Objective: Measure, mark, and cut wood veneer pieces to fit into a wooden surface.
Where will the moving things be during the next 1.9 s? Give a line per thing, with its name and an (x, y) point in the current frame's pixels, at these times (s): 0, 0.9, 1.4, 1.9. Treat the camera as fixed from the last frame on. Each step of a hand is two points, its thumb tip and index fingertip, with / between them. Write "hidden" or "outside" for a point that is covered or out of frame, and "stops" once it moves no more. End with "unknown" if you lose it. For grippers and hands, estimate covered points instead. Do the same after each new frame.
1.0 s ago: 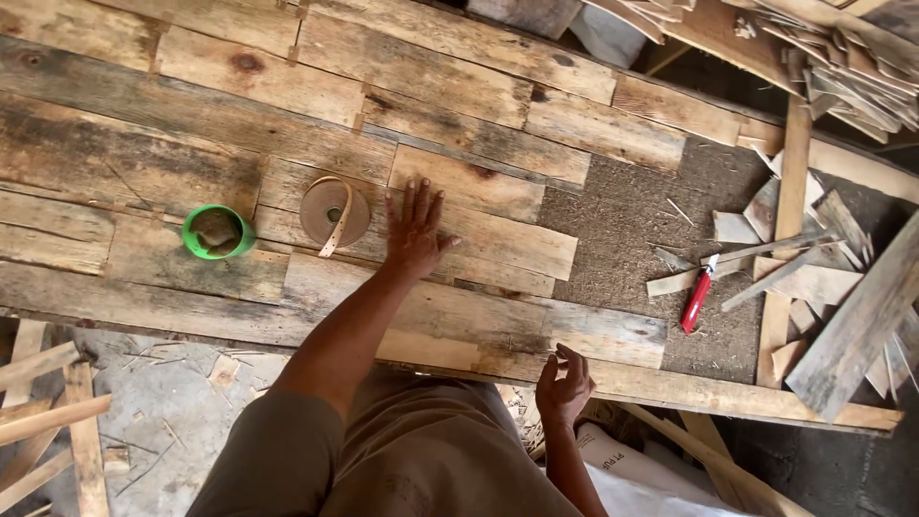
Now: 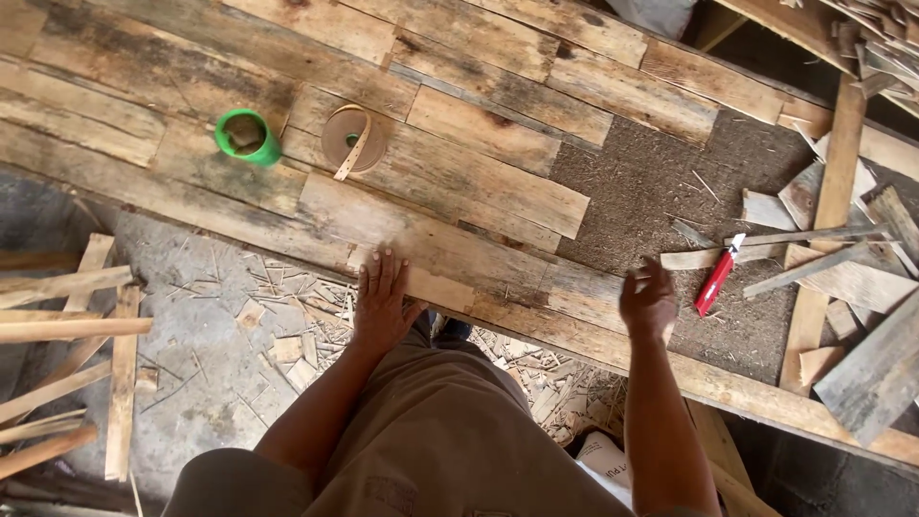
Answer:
long pale wood veneer strip: (428, 241) (438, 246) (711, 204) (837, 313)
right hand: (630, 272)/(643, 260) (561, 284)/(563, 280) (692, 344)/(693, 340) (750, 384)/(767, 399)

